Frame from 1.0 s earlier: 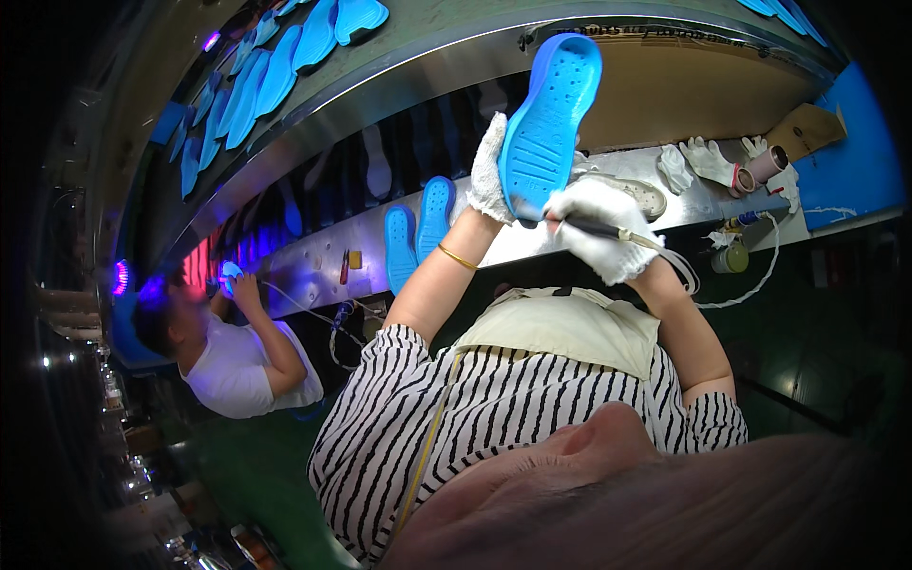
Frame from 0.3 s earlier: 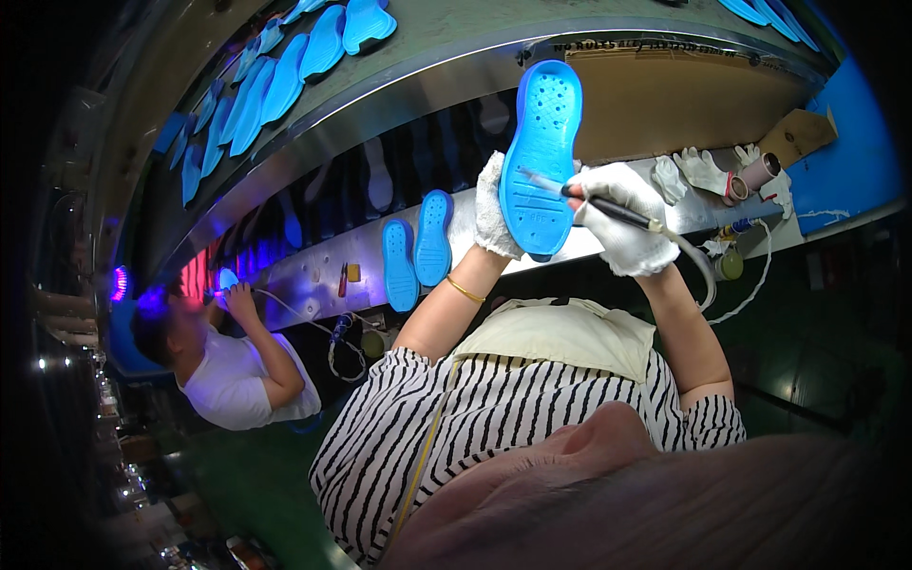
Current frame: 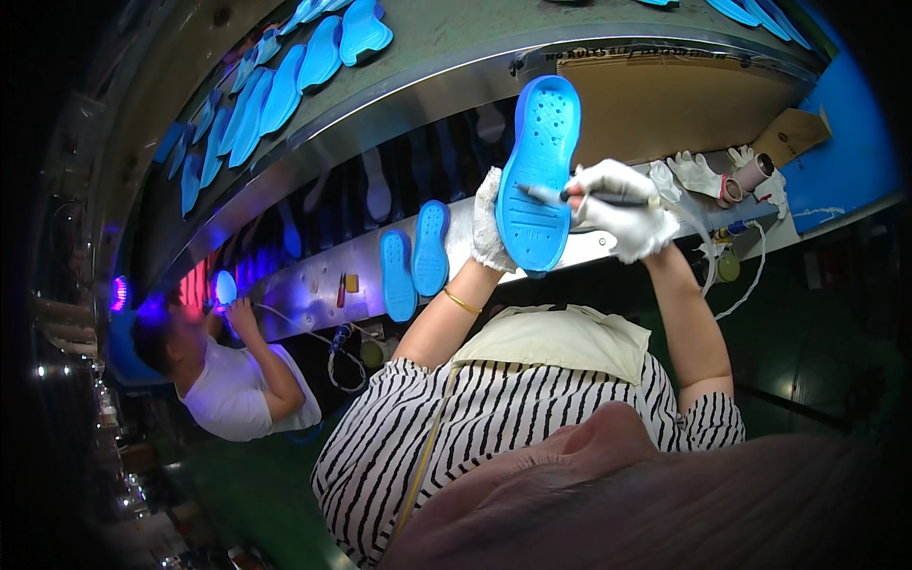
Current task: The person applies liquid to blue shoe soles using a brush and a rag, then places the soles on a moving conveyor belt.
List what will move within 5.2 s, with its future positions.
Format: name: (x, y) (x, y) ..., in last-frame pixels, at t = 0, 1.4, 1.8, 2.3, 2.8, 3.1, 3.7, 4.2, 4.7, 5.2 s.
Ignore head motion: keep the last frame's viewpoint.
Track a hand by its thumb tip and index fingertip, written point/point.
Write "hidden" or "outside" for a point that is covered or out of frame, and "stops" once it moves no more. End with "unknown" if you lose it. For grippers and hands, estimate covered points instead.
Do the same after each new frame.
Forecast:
blue shoe sole: (539, 172) (498, 82) outside outside outside outside outside outside hidden hidden
blue shoe sole: (363, 31) (363, 31) (363, 31) (363, 31) (310, 61) (296, 124) (506, 244) (518, 234) (512, 250) (486, 189)
black-handled brush with hose: (587, 198) (635, 229) (646, 208) (618, 193) (609, 197) (616, 189) (555, 186) (545, 214) (566, 254) (562, 253)
left hand: (488, 169)/(550, 163) (444, 75)/(512, 66) (446, 18)/outside (377, 52)/(364, 38) (319, 77)/(308, 68) (196, 141)/(235, 99) (440, 200)/(501, 180) (456, 190)/(513, 177) (453, 209)/(513, 199) (425, 201)/(520, 171)
right hand: (578, 207)/(577, 195) (618, 230)/(616, 224) (634, 208)/(642, 206) (615, 204)/(620, 198) (602, 202)/(609, 196) (599, 190)/(605, 172) (538, 192)/(541, 174) (533, 223)/(534, 204) (554, 264)/(555, 249) (546, 260)/(549, 248)

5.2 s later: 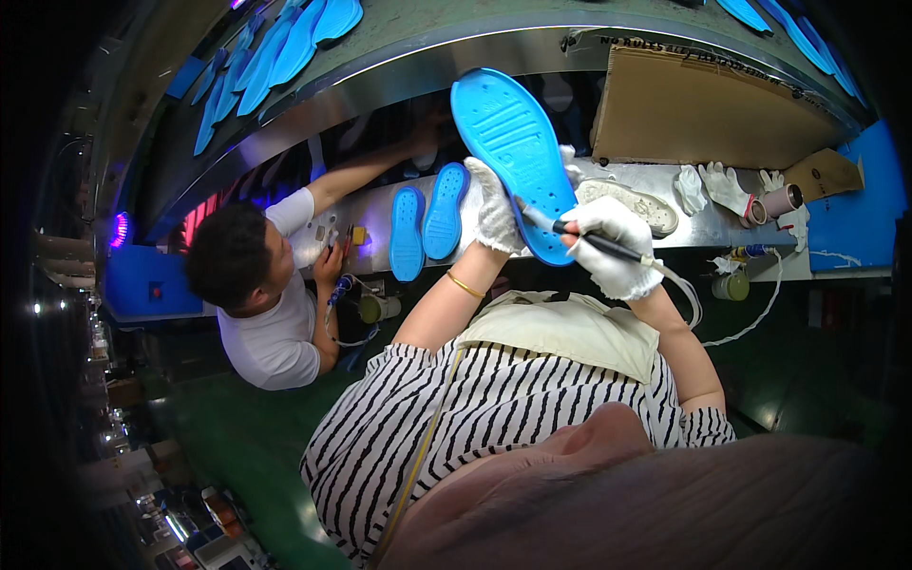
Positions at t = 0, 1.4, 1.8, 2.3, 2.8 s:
blue shoe sole: (522, 160) (553, 164) (548, 161) (525, 202) (571, 194)
black-handled brush with hose: (589, 238) (590, 210) (608, 203) (626, 190) (613, 200)
left hand: (456, 161)/(558, 148) (567, 123)/(573, 139) (553, 117)/(568, 134) (502, 141)/(551, 157) (532, 146)/(585, 150)
right hand: (571, 242)/(577, 231) (575, 223)/(576, 216) (595, 215)/(593, 202) (609, 193)/(615, 175) (589, 196)/(600, 171)

